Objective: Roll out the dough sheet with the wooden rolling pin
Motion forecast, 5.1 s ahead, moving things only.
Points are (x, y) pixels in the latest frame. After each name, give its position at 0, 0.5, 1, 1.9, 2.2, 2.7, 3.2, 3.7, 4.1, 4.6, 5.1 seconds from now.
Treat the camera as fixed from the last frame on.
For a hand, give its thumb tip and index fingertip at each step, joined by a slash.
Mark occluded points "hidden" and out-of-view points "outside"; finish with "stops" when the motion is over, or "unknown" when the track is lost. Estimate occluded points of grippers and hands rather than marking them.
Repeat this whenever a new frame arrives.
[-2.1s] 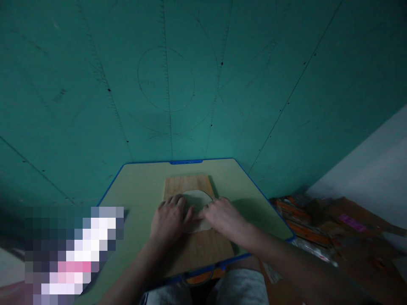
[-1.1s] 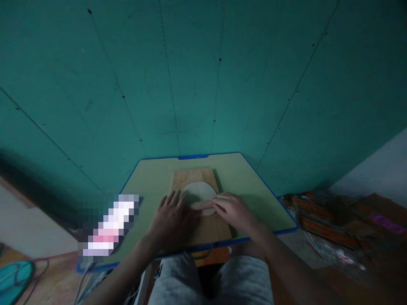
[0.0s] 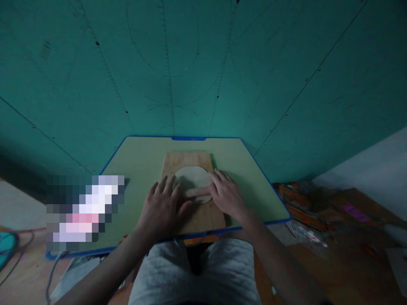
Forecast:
wooden rolling pin: (191, 193) (193, 194) (193, 194) (192, 194) (193, 195) (183, 155) (177, 153) (182, 159) (181, 158) (184, 159) (184, 157)
left hand: (190, 200)/(182, 183) (189, 199)/(185, 190) (187, 199)/(185, 190) (185, 199)/(183, 190) (184, 198)/(183, 188) (169, 166)/(167, 168) (172, 161)/(170, 168) (178, 164)/(176, 172) stops
right hand: (210, 183)/(208, 173) (211, 197)/(211, 185) (211, 196)/(211, 187) (207, 199)/(209, 187) (208, 199)/(208, 187) (220, 191)/(217, 181) (209, 204)/(208, 190) (208, 202)/(207, 199) (205, 195)/(220, 192) (205, 198)/(216, 191) (205, 181)/(221, 184)

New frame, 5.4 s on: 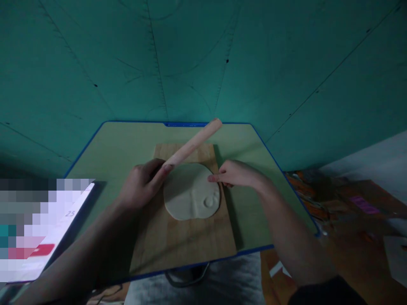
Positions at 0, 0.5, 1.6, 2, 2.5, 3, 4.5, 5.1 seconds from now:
wooden rolling pin: (181, 154) (181, 154) (182, 157) (183, 159) (190, 187) (190, 189) (192, 199) (182, 200)
left hand: (172, 165)/(169, 172) (172, 166)/(169, 171) (175, 166)/(170, 174) (175, 170)/(170, 174) (194, 193)/(186, 177) (187, 188)/(186, 171) (185, 215)/(186, 187) (170, 201)/(169, 182)
right hand: (204, 179)/(225, 186) (197, 194)/(217, 189) (205, 196)/(220, 191) (218, 193)/(229, 187) (217, 157)/(212, 156) (213, 166)/(213, 153) (213, 182)/(214, 165) (194, 172)/(193, 162)

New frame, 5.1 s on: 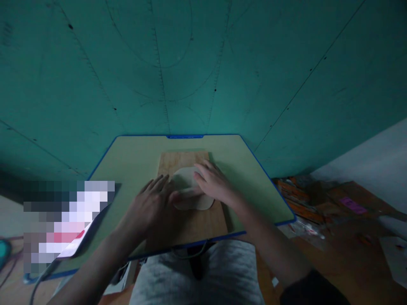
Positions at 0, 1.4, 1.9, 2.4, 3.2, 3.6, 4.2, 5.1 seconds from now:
wooden rolling pin: (184, 195) (183, 193) (184, 219) (139, 192) (144, 189) (143, 190) (119, 199) (119, 199)
left hand: (175, 193)/(174, 182) (177, 182)/(174, 174) (182, 220)/(180, 205) (139, 205)/(139, 209) (142, 203)/(140, 210) (142, 204)/(141, 207) (187, 213)/(190, 205) (195, 220)/(199, 207)
right hand: (193, 172)/(192, 166) (191, 170)/(191, 165) (196, 204)/(194, 186) (209, 207)/(204, 196) (191, 210)/(194, 206) (192, 202)/(186, 199) (196, 203)/(197, 207) (197, 213)/(193, 209)

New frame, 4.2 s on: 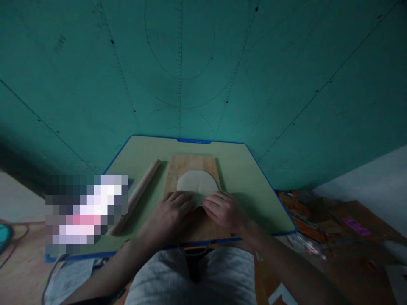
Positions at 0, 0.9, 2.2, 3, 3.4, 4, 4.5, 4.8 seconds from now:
wooden rolling pin: (136, 196) (136, 196) (152, 189) (183, 175) (182, 171) (183, 179) (185, 191) (191, 184)
left hand: (193, 214)/(196, 206) (201, 221)/(205, 208) (156, 195)/(150, 185) (171, 181)/(175, 176) (171, 170)/(174, 166) (181, 182)/(172, 172) (178, 198)/(180, 192) (177, 173)/(172, 181)
right hand: (203, 205)/(203, 209) (204, 214)/(199, 210) (184, 203)/(185, 184) (196, 149)/(191, 148) (188, 155)/(189, 154) (192, 168)/(192, 159) (200, 187)/(198, 176) (202, 162)/(201, 162)

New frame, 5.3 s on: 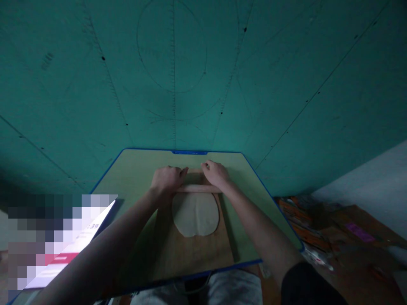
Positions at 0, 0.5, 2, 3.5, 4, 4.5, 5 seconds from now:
wooden rolling pin: (192, 188) (190, 185) (192, 188) (193, 192) (192, 194) (192, 198) (193, 200)
left hand: (187, 168)/(178, 178) (182, 167)/(178, 168) (192, 163)/(188, 161) (195, 170)/(194, 170) (196, 176)/(194, 174) (196, 179)/(193, 177) (195, 183)/(192, 179)
right hand: (203, 163)/(204, 169) (198, 164)/(198, 169) (202, 167)/(198, 165) (199, 180)/(200, 172) (203, 179)/(199, 176) (203, 182)/(199, 179) (204, 186)/(200, 182)

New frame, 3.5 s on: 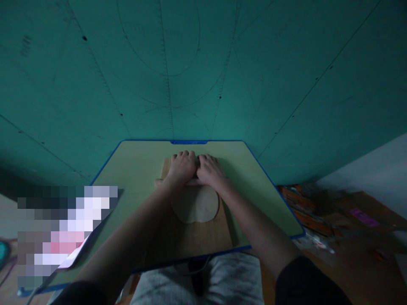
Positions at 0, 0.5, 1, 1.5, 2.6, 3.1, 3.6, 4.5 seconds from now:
wooden rolling pin: (191, 181) (190, 184) (191, 187) (192, 189) (193, 203) (194, 196) (190, 185) (188, 186)
left hand: (192, 160)/(192, 159) (194, 166)/(192, 163) (194, 168)/(191, 166) (193, 172)/(191, 168) (198, 199)/(194, 184) (183, 189)/(181, 179) (178, 163)/(177, 154) (182, 169)/(181, 166)
right hand: (197, 169)/(198, 162) (201, 168)/(197, 165) (201, 171)/(198, 169) (202, 175)/(199, 172) (204, 203)/(198, 189) (213, 177)/(209, 168) (207, 164)/(204, 154) (208, 165)/(204, 159)

